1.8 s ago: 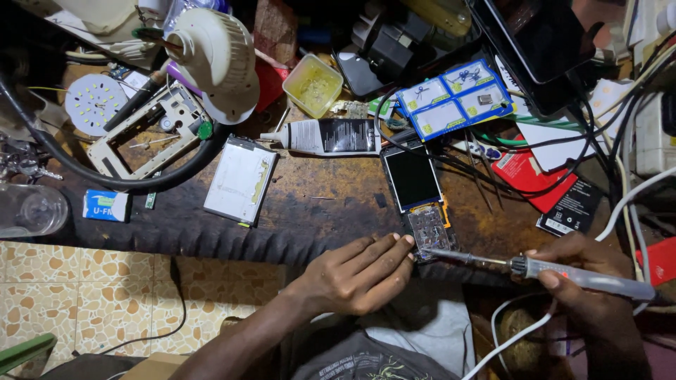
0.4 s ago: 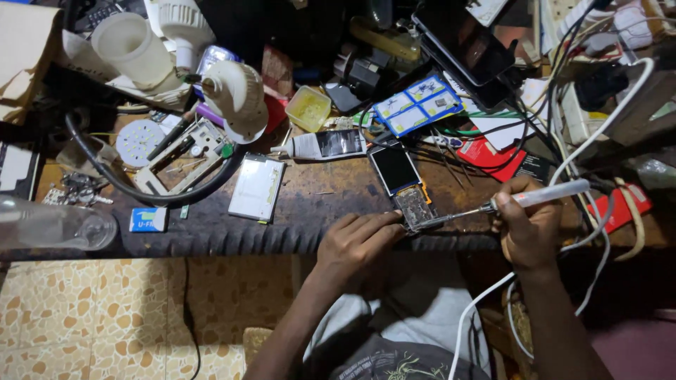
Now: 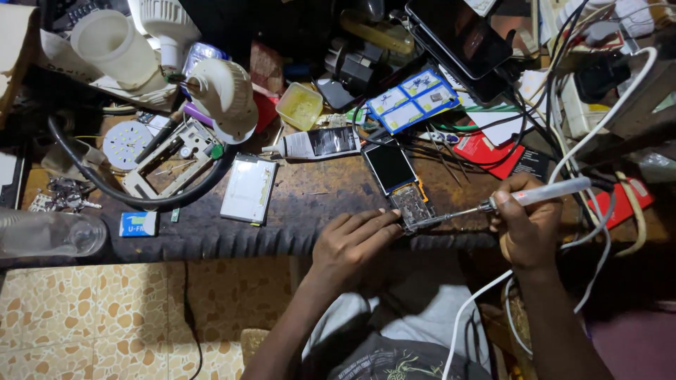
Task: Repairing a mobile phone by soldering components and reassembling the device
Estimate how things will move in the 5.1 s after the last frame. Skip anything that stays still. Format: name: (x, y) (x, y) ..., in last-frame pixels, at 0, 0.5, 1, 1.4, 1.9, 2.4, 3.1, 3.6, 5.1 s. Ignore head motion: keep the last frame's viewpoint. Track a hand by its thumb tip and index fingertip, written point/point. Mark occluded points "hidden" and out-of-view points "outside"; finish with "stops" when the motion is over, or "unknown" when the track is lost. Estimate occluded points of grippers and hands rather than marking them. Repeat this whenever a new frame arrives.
soldering iron with white cord: (501, 202) (506, 206) (507, 214) (507, 216) stops
left hand: (389, 235)/(398, 228) (394, 229)/(401, 224) (397, 223)/(404, 221) (395, 218)/(403, 219) stops
right hand: (499, 193)/(501, 200) (507, 197)/(508, 202) (500, 207)/(503, 211) (499, 211)/(501, 214) stops

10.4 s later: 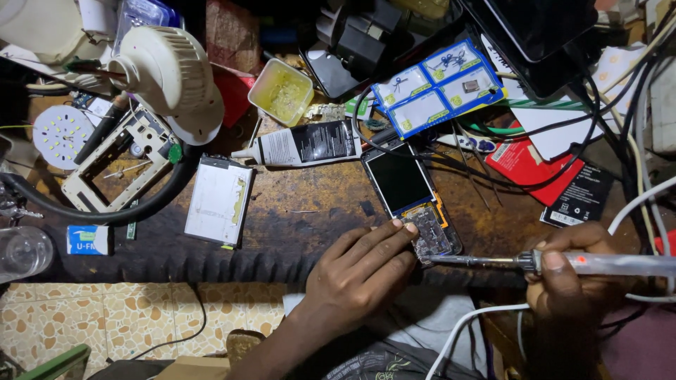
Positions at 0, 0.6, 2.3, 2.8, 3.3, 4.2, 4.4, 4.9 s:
opened mobile phone with exposed circuit board: (411, 202) (410, 201) (408, 220) (424, 238) (416, 243) (415, 240) (423, 271) (432, 325)
soldering iron with white cord: (556, 262) (554, 262) outside hidden hidden hidden hidden hidden
left hand: (407, 261)/(412, 255) (404, 264)/(411, 261) (401, 293)/(406, 269) (391, 301)/(410, 282) (369, 280)/(385, 268) (353, 273)/(345, 239) (360, 268)/(350, 228) (321, 302)/(333, 223)
right hand: (548, 255)/(547, 250) (546, 254)/(545, 251) outside unknown

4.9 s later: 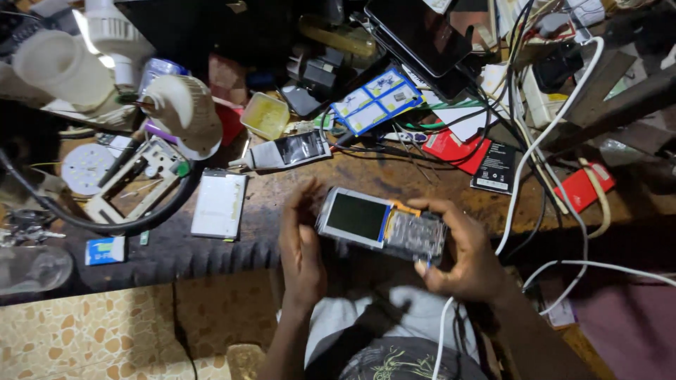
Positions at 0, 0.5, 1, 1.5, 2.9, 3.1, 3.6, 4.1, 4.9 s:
opened mobile phone with exposed circuit board: (381, 227) (388, 271) (386, 278) (384, 280) (372, 286) (374, 285) (374, 279) (373, 280) (386, 278)
left hand: (306, 229)/(310, 186) (363, 329)/(310, 254) (361, 338)/(308, 265) (360, 339)/(305, 267) (372, 316)/(313, 276) (377, 320)/(314, 283) (377, 312)/(318, 277) (391, 316)/(324, 300) (394, 315)/(335, 297)
right hand: (421, 266)/(416, 205) (448, 317)/(411, 242) (443, 322)/(406, 249) (440, 321)/(406, 248) (448, 287)/(460, 276) (447, 280)/(455, 271) (453, 265)/(455, 260) (444, 249)/(446, 247) (456, 251)/(463, 250)

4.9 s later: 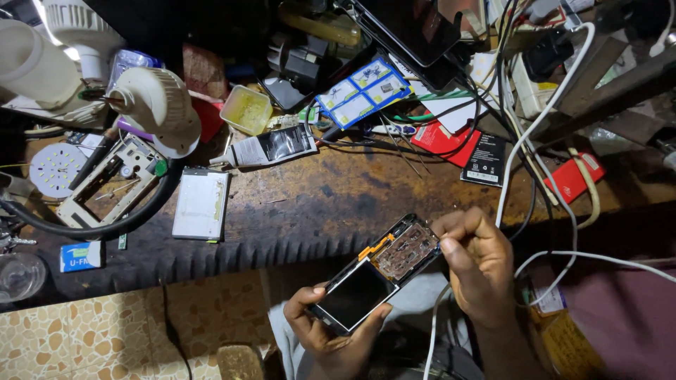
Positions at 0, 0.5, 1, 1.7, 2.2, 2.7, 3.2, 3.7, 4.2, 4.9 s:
opened mobile phone with exposed circuit board: (376, 274) (376, 272) (382, 285) (388, 283) (388, 280) (384, 255) (391, 301) (399, 314) stops
left hand: (386, 311)/(325, 294) (381, 311)/(318, 292) (396, 322)/(326, 314) (399, 322)/(331, 310) (398, 319)/(335, 303) (382, 291)/(333, 260) (397, 293)/(393, 264) (426, 275)/(413, 278) (419, 277)/(407, 275) (421, 284)/(408, 280)
right hand: (447, 244)/(454, 243) (449, 244)/(444, 237) (447, 254)/(451, 246) (458, 258)/(460, 249) (459, 249)/(456, 247) (450, 246)/(431, 211) (439, 258)/(425, 247) (448, 274)/(445, 268) (446, 271)/(437, 257) (443, 273)/(437, 263)

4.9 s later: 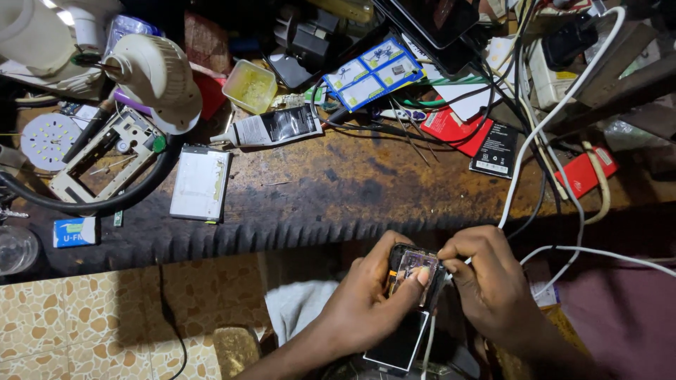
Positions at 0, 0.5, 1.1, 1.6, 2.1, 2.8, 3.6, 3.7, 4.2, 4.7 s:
opened mobile phone with exposed circuit board: (404, 309) (393, 300) (397, 307) (397, 309) (401, 307) (403, 311) (401, 315) (402, 315) (402, 318) (403, 323)
left hand: (429, 275)/(414, 270) (430, 273)/(405, 275) (435, 279)/(402, 286) (438, 284)/(400, 289) (439, 279)/(404, 288) (441, 287)/(409, 290) (442, 291)/(410, 294) (443, 291)/(409, 293) (440, 292)/(409, 296) (444, 299)/(413, 299)
right hand: (450, 265)/(444, 254) (448, 272)/(449, 255) (445, 280)/(444, 265) (444, 271)/(448, 267) (448, 271)/(449, 267) (454, 269)/(454, 271) (458, 278)/(448, 269) (463, 284)/(449, 270) (454, 287)/(453, 273) (458, 299)/(454, 278)

